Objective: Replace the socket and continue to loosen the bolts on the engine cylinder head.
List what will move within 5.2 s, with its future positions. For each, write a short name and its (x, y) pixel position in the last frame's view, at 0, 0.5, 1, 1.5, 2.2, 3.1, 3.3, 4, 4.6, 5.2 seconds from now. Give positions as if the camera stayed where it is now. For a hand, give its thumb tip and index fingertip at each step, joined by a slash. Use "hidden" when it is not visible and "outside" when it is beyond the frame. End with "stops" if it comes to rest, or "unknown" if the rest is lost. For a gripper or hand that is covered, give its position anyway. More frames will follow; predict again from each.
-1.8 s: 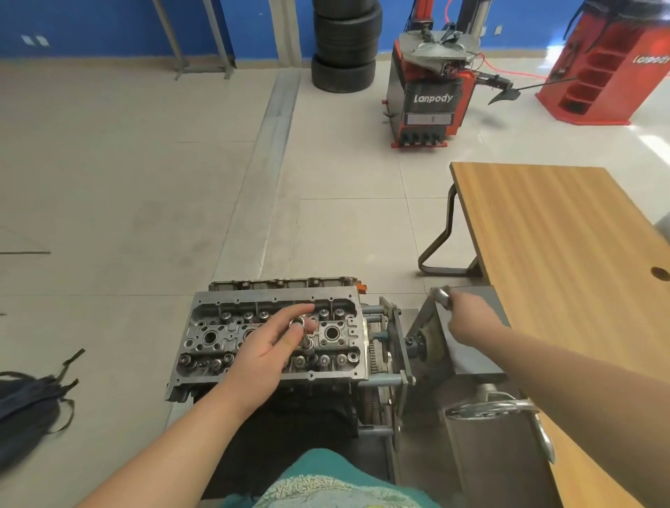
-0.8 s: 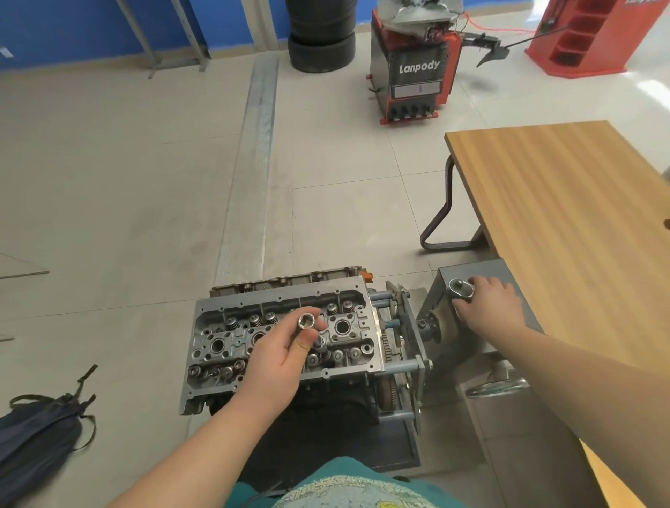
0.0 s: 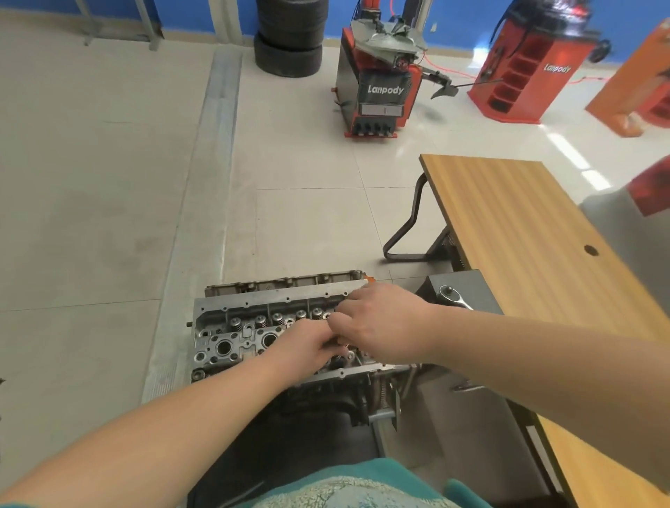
left hand: (345, 347)/(344, 350) (352, 349)/(353, 338) (348, 347)/(345, 347) (345, 352)/(351, 350) (342, 346)/(343, 346) (354, 347)/(346, 344) (343, 346)/(344, 349) (347, 347)/(349, 339) (349, 350)/(356, 338) (347, 353)/(355, 342)
right hand: (352, 330)/(352, 327) (342, 312)/(359, 315) (334, 330)/(352, 315) (353, 325)/(352, 325) (315, 310)/(342, 329) (340, 298)/(362, 307) (353, 333)/(335, 325) (331, 318)/(362, 322) (347, 321)/(350, 317) (367, 332)/(340, 323)

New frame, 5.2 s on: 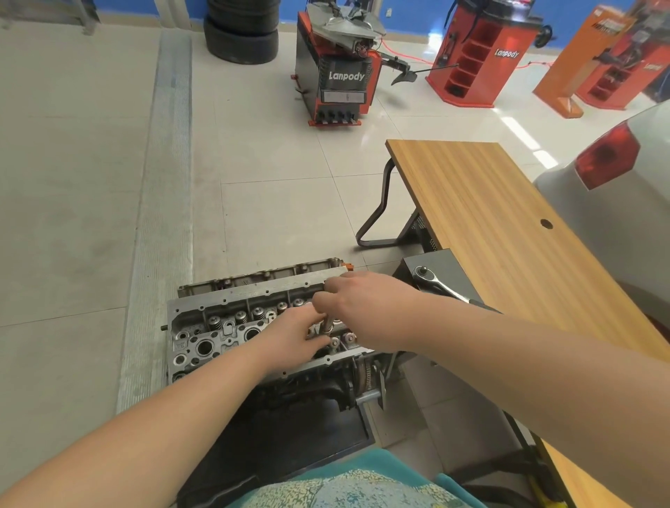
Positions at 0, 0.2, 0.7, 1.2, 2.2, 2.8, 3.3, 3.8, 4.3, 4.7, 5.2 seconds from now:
left hand: (333, 339)/(340, 328) (336, 335)/(333, 328) (331, 333)/(328, 326) (342, 335)/(339, 322) (330, 340)/(340, 321) (332, 333)/(335, 337) (340, 338)/(331, 329) (342, 339)/(338, 329) (337, 326)/(343, 316) (341, 328)/(344, 319) (338, 322)/(344, 325)
right hand: (352, 316)/(325, 310) (311, 307)/(339, 295) (316, 311)/(332, 299) (321, 300)/(346, 297) (347, 313)/(337, 310) (334, 331)/(311, 316) (323, 311)/(335, 297) (329, 300)/(340, 298) (349, 309)/(325, 302) (340, 311)/(325, 305) (355, 316)/(326, 312)

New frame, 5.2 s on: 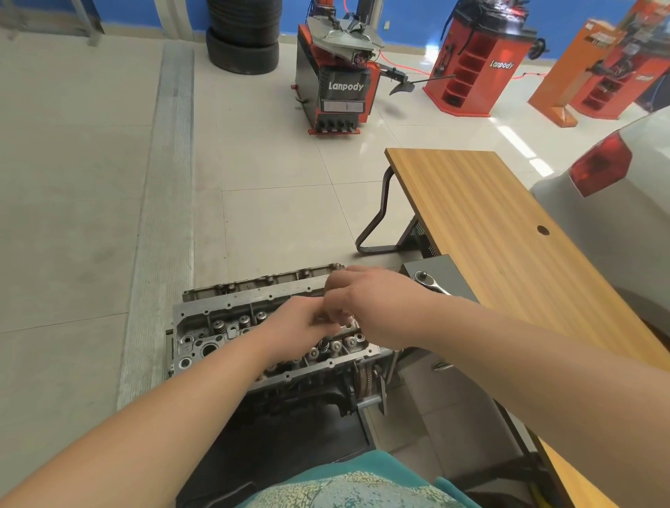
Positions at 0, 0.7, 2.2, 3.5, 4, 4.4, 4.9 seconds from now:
ratchet wrench with dark grip: (438, 288) (438, 288) (438, 288) (458, 288) (536, 309) (573, 401) (593, 411)
chrome socket extension bar: hidden (331, 315) (350, 299) (492, 307) hidden hidden hidden
socket with long dark bit: hidden hidden hidden (524, 309) (567, 359) (606, 403) (659, 464)
left hand: (341, 325)/(347, 328) (340, 327)/(346, 322) (327, 356)/(323, 341) (336, 327)/(341, 313) (458, 326)/(472, 324) (496, 371)/(498, 346) (500, 372)/(500, 345)
right hand: (358, 318)/(330, 314) (358, 312)/(337, 317) (329, 306)/(333, 289) (455, 299)/(448, 295) (513, 312)/(516, 314) (555, 403)/(554, 406) (576, 405)/(576, 401)

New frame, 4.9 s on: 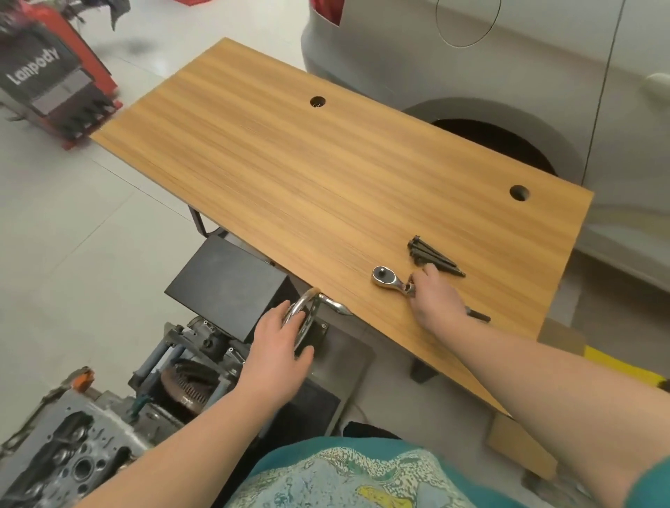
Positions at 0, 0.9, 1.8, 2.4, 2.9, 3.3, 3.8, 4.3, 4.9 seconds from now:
chrome socket extension bar: hidden (451, 232) (424, 272) (409, 261) (385, 261) stops
socket with long dark bit: (477, 315) (382, 283) (435, 271) (431, 277) (428, 283) stops
left hand: (309, 343)/(300, 307) (407, 269)/(387, 284) (338, 298)/(335, 289) (302, 320)/(304, 314) (273, 338)/(278, 331) (267, 339)/(272, 333) (191, 407)/(199, 397) (156, 473)/(165, 462) (127, 467)/(134, 454)
right hand: (410, 290)/(411, 284) (487, 193)/(441, 208) (427, 286)/(430, 273) (422, 273)/(410, 254) (402, 268)/(387, 254) (430, 260)/(417, 259) (362, 298)/(356, 292) (444, 265)/(441, 251) (346, 282)/(338, 263)

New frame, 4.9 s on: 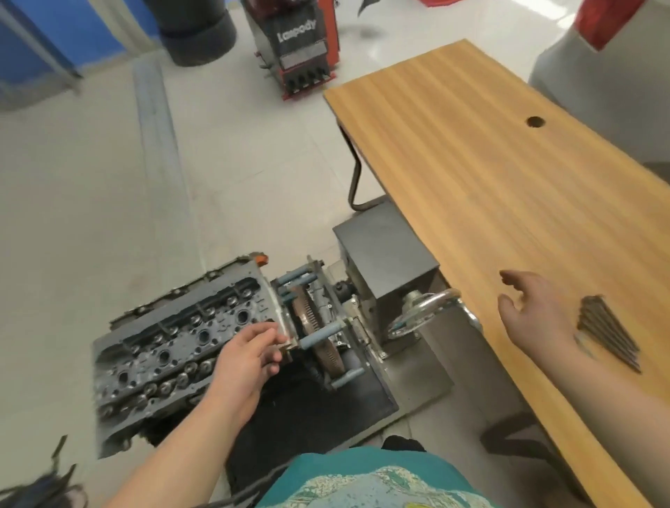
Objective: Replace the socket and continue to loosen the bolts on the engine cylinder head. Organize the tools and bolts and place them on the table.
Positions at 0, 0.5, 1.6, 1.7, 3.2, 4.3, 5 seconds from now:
handful of long dark head bolts: hidden hidden (113, 391) (120, 405) (66, 395) (73, 407) (34, 429)
left hand: (273, 333)/(280, 328) (170, 409)/(172, 400) (121, 394)/(118, 394) (125, 403)/(126, 399) (75, 379)/(81, 372) (74, 379)/(93, 376) (40, 393)/(30, 402)
right hand: (500, 298)/(499, 277) (228, 350)/(236, 339) (171, 368)/(188, 366) (182, 369)/(199, 364) (120, 386)/(139, 387) (94, 378)/(102, 373) (101, 415)/(125, 408)

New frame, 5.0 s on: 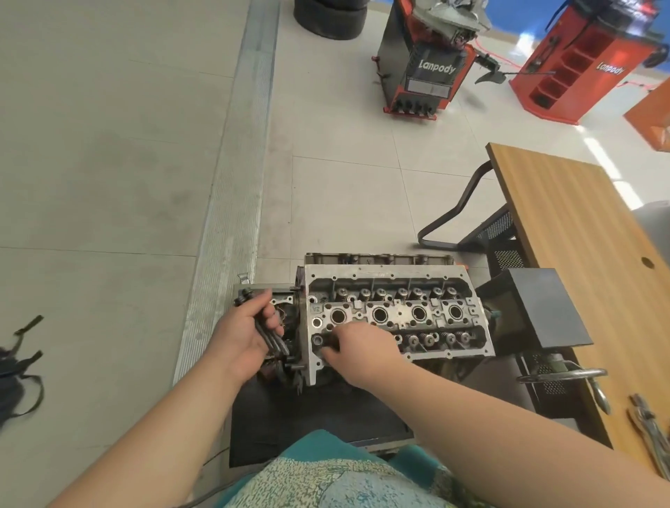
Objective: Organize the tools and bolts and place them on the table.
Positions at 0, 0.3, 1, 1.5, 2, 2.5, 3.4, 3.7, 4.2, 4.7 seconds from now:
handful of long dark head bolts: (264, 326) (263, 345) (311, 317) (450, 308) outside outside outside outside outside outside
left hand: (275, 293)/(272, 299) (278, 310)/(277, 313) (326, 312)/(333, 304) (441, 275)/(450, 283) outside outside outside/(656, 458) outside/(642, 447) (665, 457)/(654, 449) (609, 462)/(596, 455)
right hand: (324, 342)/(341, 345) (316, 338)/(328, 347) (324, 323)/(323, 324) (441, 317)/(438, 310) outside outside outside outside outside outside

